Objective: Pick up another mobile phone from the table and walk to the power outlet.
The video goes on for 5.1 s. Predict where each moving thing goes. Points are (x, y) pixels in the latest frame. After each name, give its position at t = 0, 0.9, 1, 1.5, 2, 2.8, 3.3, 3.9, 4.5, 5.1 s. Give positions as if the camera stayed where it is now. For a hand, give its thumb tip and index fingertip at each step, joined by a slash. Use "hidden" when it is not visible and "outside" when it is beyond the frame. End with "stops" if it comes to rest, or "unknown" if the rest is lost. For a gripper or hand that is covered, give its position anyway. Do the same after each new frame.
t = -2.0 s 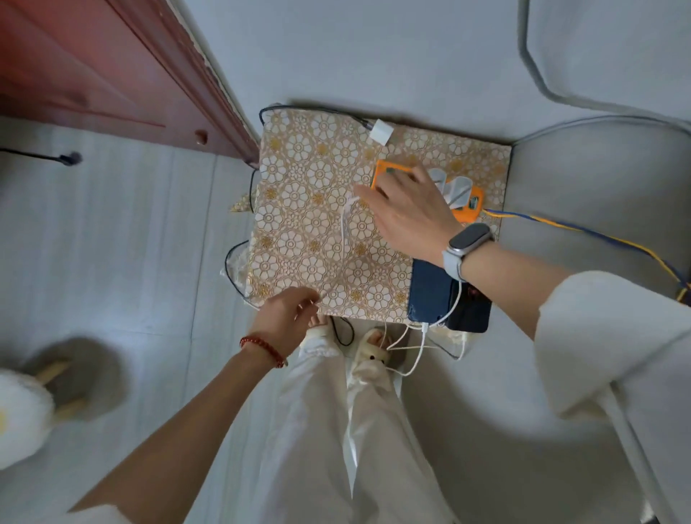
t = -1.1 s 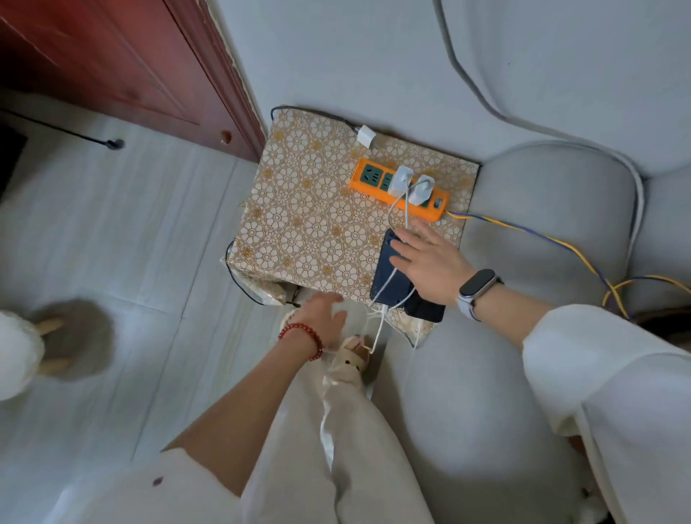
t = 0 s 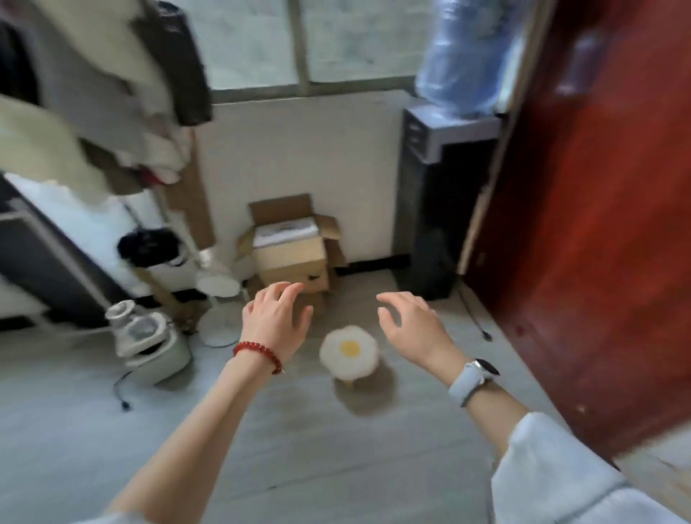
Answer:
left hand: (309, 305)/(301, 283) outside outside outside outside outside outside outside outside outside/(18, 306)
right hand: (380, 307)/(375, 294) outside outside outside outside outside outside outside outside outside

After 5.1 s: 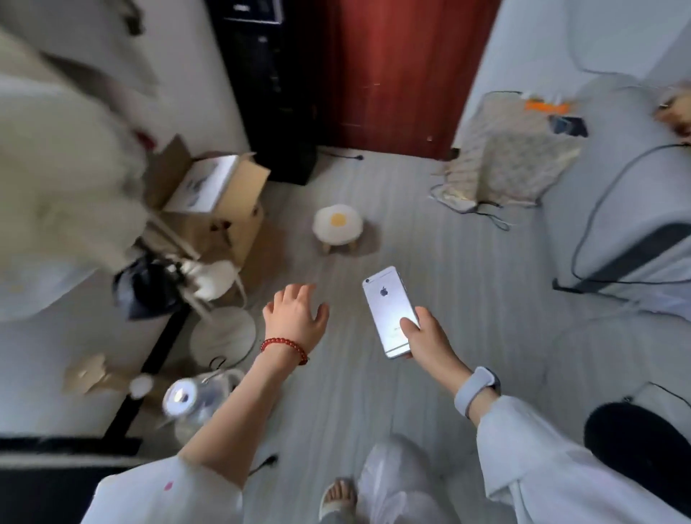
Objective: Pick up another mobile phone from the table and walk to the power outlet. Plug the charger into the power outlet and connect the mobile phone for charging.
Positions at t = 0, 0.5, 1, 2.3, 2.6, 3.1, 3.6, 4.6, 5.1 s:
silver iPhone: (391, 311) (502, 166) (545, 91) (529, 111) stops
small white charger plug: hidden (529, 96) (529, 96) (529, 96) (529, 96) (526, 100) (526, 93) (544, 93) (544, 96)
black multi-head charging cable: hidden (471, 121) (471, 121) (471, 121) (471, 121) (483, 132) (499, 128) (493, 128) (496, 124)
left hand: (324, 303)/(312, 287) (465, 147)/(458, 138) (500, 86)/(493, 83) (506, 105)/(501, 102) (509, 102)/(512, 94) (508, 100)/(506, 101) (526, 81)/(526, 84) stops
right hand: (403, 319)/(401, 320) (508, 175)/(505, 176) (547, 99)/(544, 99) (532, 119)/(531, 121) (529, 122)/(533, 119) (531, 122)/(530, 114) (528, 93)/(524, 96) (545, 92)/(546, 90) (545, 93)/(546, 92)

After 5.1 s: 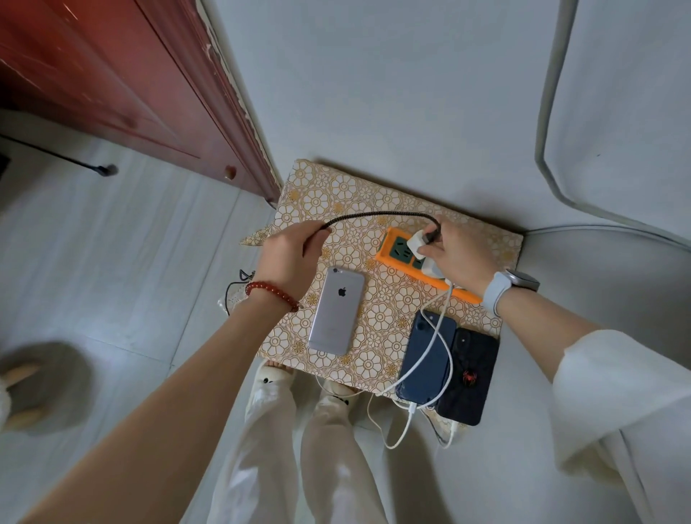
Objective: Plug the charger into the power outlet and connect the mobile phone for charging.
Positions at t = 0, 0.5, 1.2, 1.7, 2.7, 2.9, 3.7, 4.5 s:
black multi-head charging cable: (323, 226) (323, 221) (326, 222) (309, 219) (248, 301) (249, 297) (253, 484) (179, 460)
left hand: (323, 227)/(328, 230) (326, 218)/(330, 220) (333, 216)/(336, 217) (312, 216)/(317, 218) (252, 300)/(257, 298) (258, 297)/(260, 301) (247, 493)/(261, 512) (198, 479)/(219, 431)
right hand: (416, 245)/(426, 233) (419, 241)/(427, 237) (424, 245)/(434, 240) (408, 249)/(422, 243) (404, 246)/(418, 233) (362, 295)/(363, 263) (302, 411)/(278, 397) (262, 500)/(244, 514)

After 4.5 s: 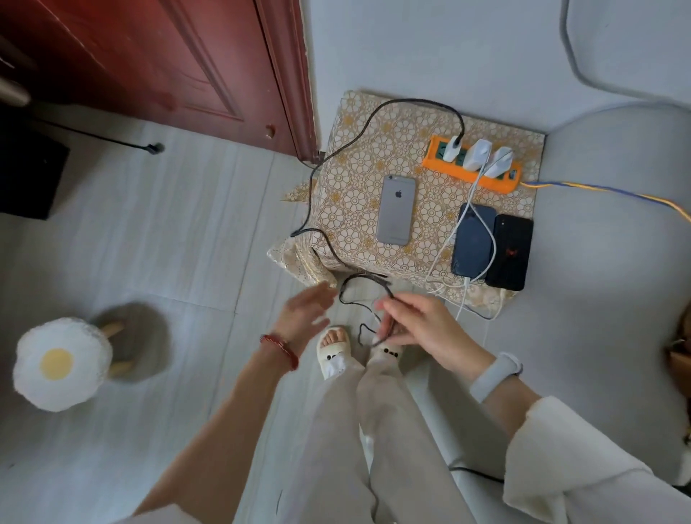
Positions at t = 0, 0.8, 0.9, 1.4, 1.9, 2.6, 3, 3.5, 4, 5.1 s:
black multi-head charging cable: (335, 257) (224, 303) (222, 300) (276, 320) (300, 308) (323, 302) (291, 324) (245, 304) (264, 332) (284, 268)
left hand: (325, 312)/(330, 286) (236, 302)/(246, 301) (251, 313)/(227, 299) (253, 321)/(260, 319) (302, 333)/(310, 326) (351, 338)/(349, 332) (353, 337)/(354, 337) (279, 316)/(282, 313) (295, 360)/(297, 343) (335, 280)/(347, 272)
right hand: (383, 303)/(373, 310) (389, 332)/(385, 334) (380, 328)/(375, 333) (389, 334)/(396, 349) (367, 331)/(371, 344) (378, 338)/(376, 346) (377, 339)/(382, 347) (447, 296)/(457, 312) (412, 270)/(412, 258) (367, 272)/(355, 280)

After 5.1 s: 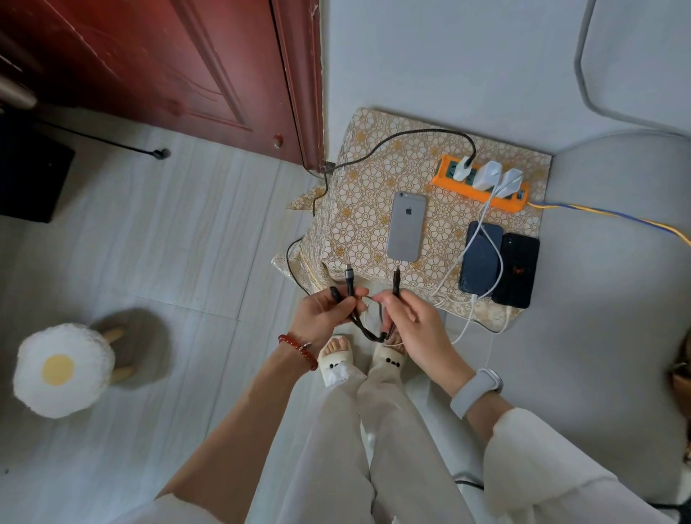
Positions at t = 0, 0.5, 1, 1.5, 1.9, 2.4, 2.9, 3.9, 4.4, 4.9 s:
silver iPhone: (406, 227) (406, 227) (406, 227) (410, 225) (412, 226) (416, 224) (410, 225) (416, 244) (423, 247) (425, 246)
black multi-head charging cable: (302, 288) (304, 286) (311, 269) (345, 278) (379, 287) (383, 290) (381, 291) (385, 293) (360, 279) (360, 279)
left hand: (352, 301)/(363, 292) (354, 307)/(355, 302) (362, 261)/(360, 254) (397, 239)/(384, 231) (398, 235)/(401, 238) (402, 232)/(406, 235) (399, 233)/(403, 236) (404, 254)/(404, 254) (408, 253)/(400, 243) (414, 266)/(400, 242)
right hand: (384, 295)/(372, 302) (381, 301)/(385, 321) (399, 296)/(395, 308) (417, 257)/(409, 259) (436, 265)/(425, 275) (424, 266)/(417, 278) (420, 268)/(414, 282) (419, 287)/(411, 303) (483, 286)/(478, 272) (463, 290)/(464, 265)

